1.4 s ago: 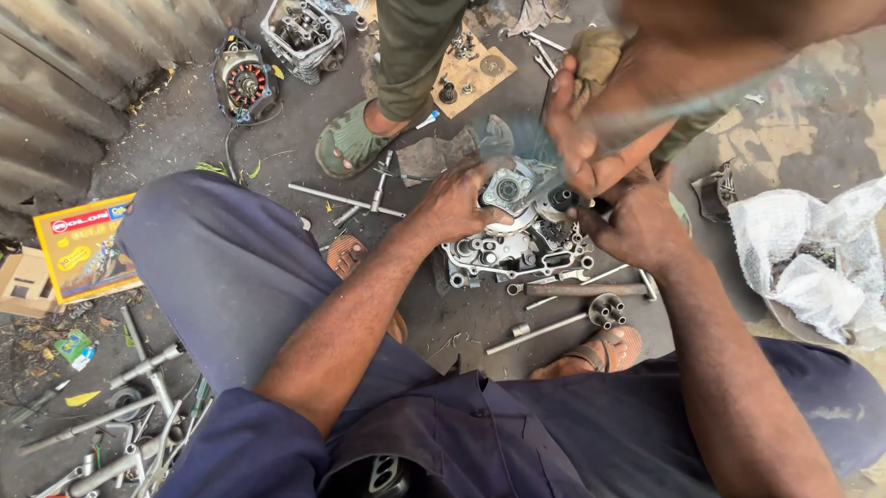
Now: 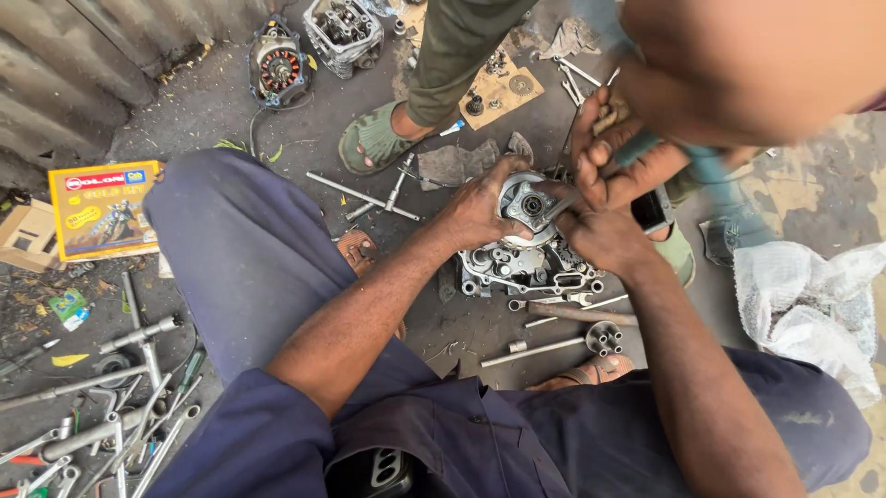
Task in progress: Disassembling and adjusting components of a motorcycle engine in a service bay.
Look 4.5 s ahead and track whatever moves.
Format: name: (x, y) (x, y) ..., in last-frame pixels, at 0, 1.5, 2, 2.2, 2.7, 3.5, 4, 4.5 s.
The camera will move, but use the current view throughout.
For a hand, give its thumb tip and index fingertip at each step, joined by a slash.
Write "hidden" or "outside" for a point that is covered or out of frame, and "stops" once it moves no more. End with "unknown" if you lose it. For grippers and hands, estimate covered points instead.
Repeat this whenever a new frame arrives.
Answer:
left hand: (529, 238)/(527, 166) (530, 241)/(524, 166) (528, 241)/(529, 177) (525, 240)/(527, 178) (524, 240)/(524, 181) stops
right hand: (565, 222)/(553, 161) (531, 222)/(533, 202) (542, 228)/(560, 199) (531, 254)/(552, 174) (557, 268)/(587, 171) (589, 237)/(629, 180) (579, 252)/(607, 205) (574, 255)/(601, 200)

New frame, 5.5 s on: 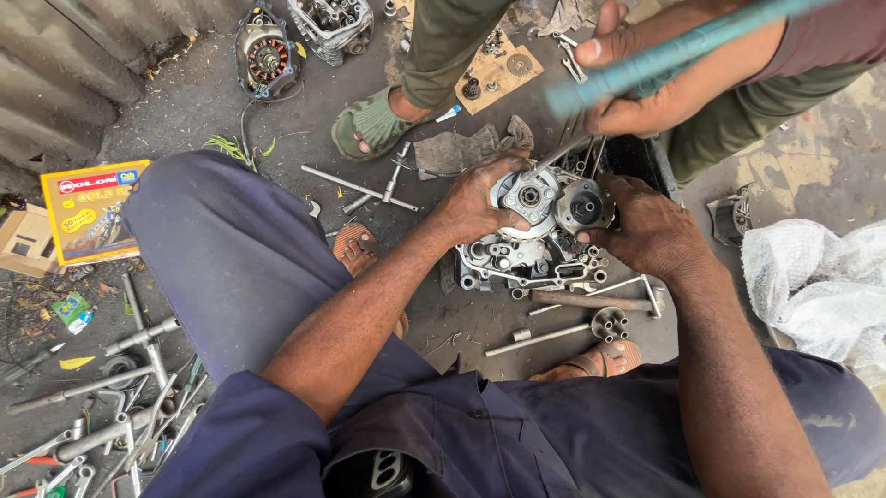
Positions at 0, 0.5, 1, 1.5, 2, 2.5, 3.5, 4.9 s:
right hand: (579, 244)/(602, 181) (580, 243)/(606, 178) (577, 242)/(606, 185) (575, 243)/(604, 198) (585, 253)/(591, 185) (580, 248)/(580, 177) (583, 247)/(579, 176) (534, 269)/(518, 202)

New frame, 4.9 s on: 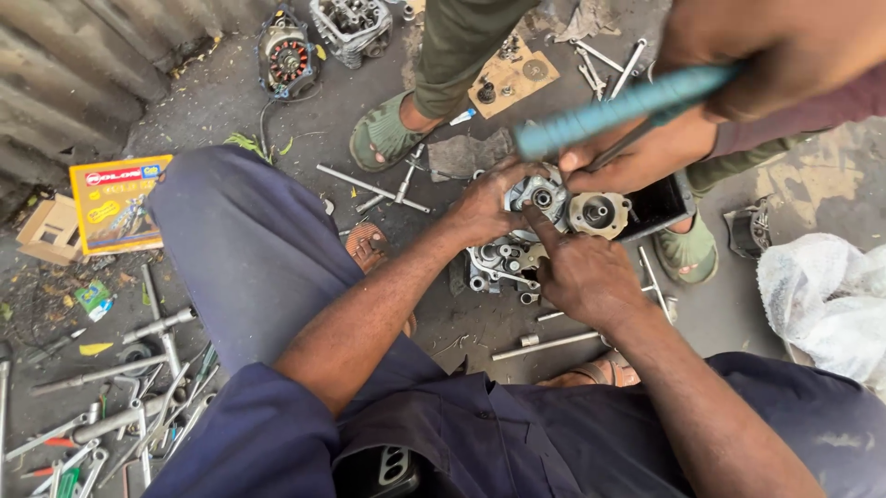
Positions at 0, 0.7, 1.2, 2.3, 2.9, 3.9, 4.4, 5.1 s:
right hand: (547, 272)/(532, 204) (584, 240)/(604, 215) (572, 157)/(555, 125) (574, 255)/(605, 172) (573, 253)/(603, 173) (584, 246)/(601, 172) (586, 242)/(604, 178) (580, 242)/(601, 190)

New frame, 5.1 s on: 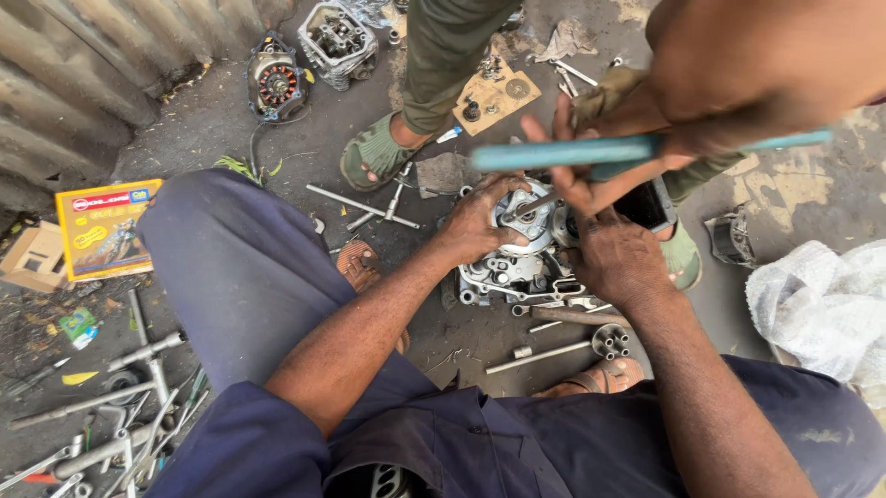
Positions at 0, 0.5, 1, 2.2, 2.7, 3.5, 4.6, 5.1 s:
right hand: (567, 258)/(585, 207) (586, 261)/(600, 234) (579, 256)/(584, 202) (560, 261)/(587, 215) (561, 263)/(584, 213) (567, 264)/(584, 211) (565, 265)/(586, 210) (566, 262)/(586, 200)

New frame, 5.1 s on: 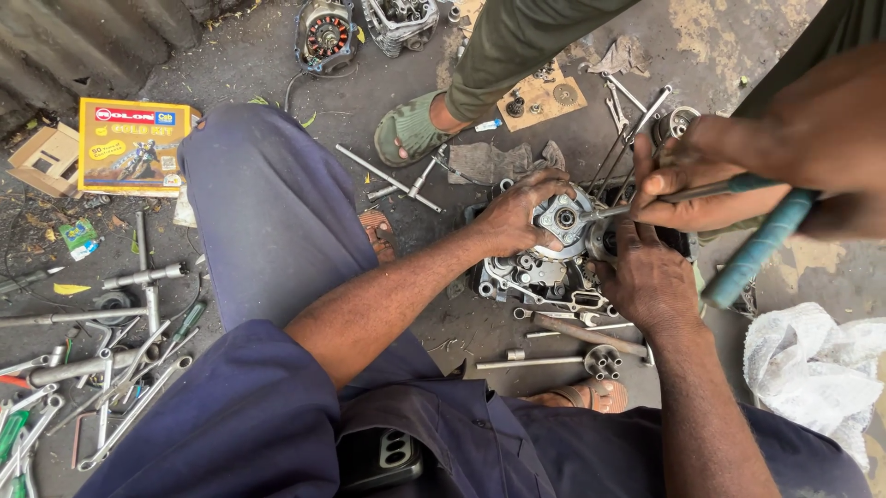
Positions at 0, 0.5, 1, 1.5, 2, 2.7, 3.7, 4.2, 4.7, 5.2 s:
right hand: (594, 266)/(627, 210) (595, 269)/(624, 206) (600, 272)/(625, 209) (594, 269)/(627, 208) (603, 273)/(630, 221) (559, 255)/(587, 202) (598, 233)/(604, 218) (603, 229)/(611, 216) (597, 228)/(601, 209) (601, 226)/(605, 218)

